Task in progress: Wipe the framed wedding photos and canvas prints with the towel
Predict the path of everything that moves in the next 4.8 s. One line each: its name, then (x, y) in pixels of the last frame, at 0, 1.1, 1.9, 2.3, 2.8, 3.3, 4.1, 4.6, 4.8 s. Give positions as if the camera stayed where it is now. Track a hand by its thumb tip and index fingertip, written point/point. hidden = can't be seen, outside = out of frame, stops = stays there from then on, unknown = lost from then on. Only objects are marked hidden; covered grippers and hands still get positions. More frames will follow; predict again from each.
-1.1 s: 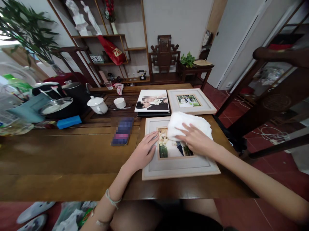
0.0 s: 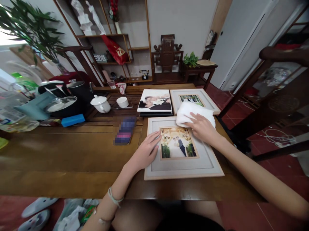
white folded towel: (196, 116) (192, 127) (189, 131) (185, 149) (181, 164) (183, 113) (192, 121) (198, 158) (197, 137)
right hand: (196, 127)/(183, 123) (192, 141)/(177, 138) (185, 146)/(172, 141) (182, 167)/(168, 161) (180, 190)/(167, 186) (192, 126)/(178, 122) (196, 131)/(183, 128) (203, 180)/(180, 172) (199, 152)/(181, 145)

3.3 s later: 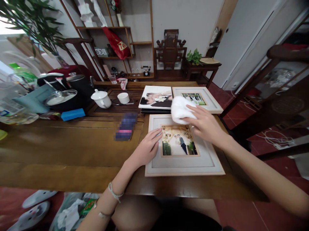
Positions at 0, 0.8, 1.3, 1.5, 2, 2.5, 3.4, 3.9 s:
white folded towel: (186, 111) (195, 119) (200, 156) (199, 135) (195, 128) (200, 131) (193, 129) (186, 143)
right hand: (194, 124)/(181, 119) (199, 129)/(185, 126) (204, 178)/(181, 169) (201, 151)/(183, 143) (194, 143)/(178, 138) (201, 145)/(183, 139) (195, 143)/(178, 139) (175, 157)/(168, 154)

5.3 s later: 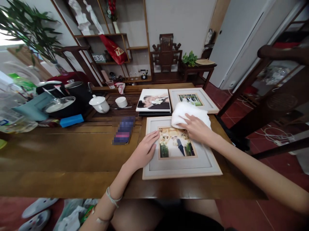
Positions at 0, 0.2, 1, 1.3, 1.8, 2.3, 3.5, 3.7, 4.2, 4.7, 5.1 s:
white folded towel: (191, 117) (191, 137) (173, 117) (176, 130) (179, 144) (205, 172) (197, 126) (196, 161) (194, 123) (182, 142) (175, 154)
left hand: (156, 144)/(162, 136) (156, 144)/(162, 135) (152, 142)/(157, 131) (152, 142)/(155, 128) (153, 141)/(158, 130) (159, 146)/(162, 134) stops
right hand: (190, 129)/(175, 124) (193, 155)/(174, 150) (167, 127)/(159, 125) (166, 143)/(160, 140) (174, 163)/(162, 157) (199, 197)/(188, 198) (199, 138)/(185, 136) (197, 181)/(175, 175) (195, 135)/(181, 129) (179, 155)/(164, 151) (169, 175)/(156, 170)

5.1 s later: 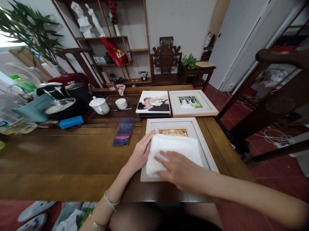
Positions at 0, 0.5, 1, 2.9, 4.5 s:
white folded towel: (175, 156) (208, 164) (221, 153) (216, 163) (216, 163)
framed wedding photo with golden backdrop: (177, 147) (177, 147) (175, 148) (192, 98) (193, 98)
left hand: (151, 143)/(157, 132) (153, 144)/(151, 130) (152, 143)/(142, 131) unknown
right hand: (169, 178)/(156, 173) (222, 181)/(201, 187) (239, 171)/(240, 182) (213, 102)/(215, 104) (213, 113)/(210, 102)

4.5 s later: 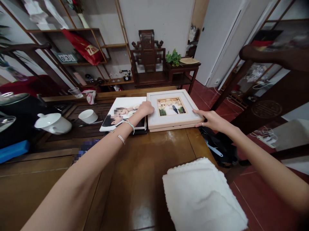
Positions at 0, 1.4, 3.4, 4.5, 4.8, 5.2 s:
white folded towel: (203, 196) (203, 196) (203, 196) (217, 180) (210, 158) (182, 163)
white canvas print of bride and groom: (125, 114) hidden (88, 205) (135, 198) (141, 193) (139, 197)
right hand: (196, 125)/(192, 110) (207, 225)/(191, 212) outside/(188, 205) (213, 215)/(210, 213) (215, 189)/(210, 193) (182, 190)/(169, 191)

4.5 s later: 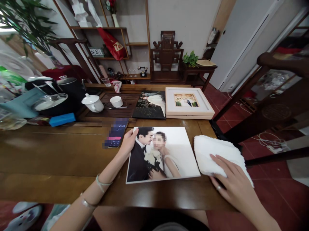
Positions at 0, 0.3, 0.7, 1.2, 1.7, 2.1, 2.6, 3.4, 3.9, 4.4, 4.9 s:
white folded towel: (221, 159) (219, 141) (193, 145) (194, 146) (195, 146) (195, 146) (194, 147) (194, 147) (196, 140) (196, 140) (195, 132)
left hand: (141, 128)/(141, 131) (150, 134)/(145, 129) (150, 141)/(146, 132) (148, 148)/(142, 137) (148, 150)/(144, 140) (147, 155)/(146, 141) (144, 151)/(147, 141) (148, 153)/(151, 141) (150, 152)/(152, 140) (144, 148)/(150, 140) (144, 148)/(150, 139)
right hand: (216, 175)/(214, 176) (220, 156)/(216, 157) (194, 157)/(184, 156) (195, 159)/(184, 157) (195, 159)/(184, 156) (195, 159)/(184, 155) (195, 159)/(184, 155) (193, 158)/(184, 156) (193, 151)/(184, 147) (193, 150)/(185, 147) (197, 146)/(193, 148)

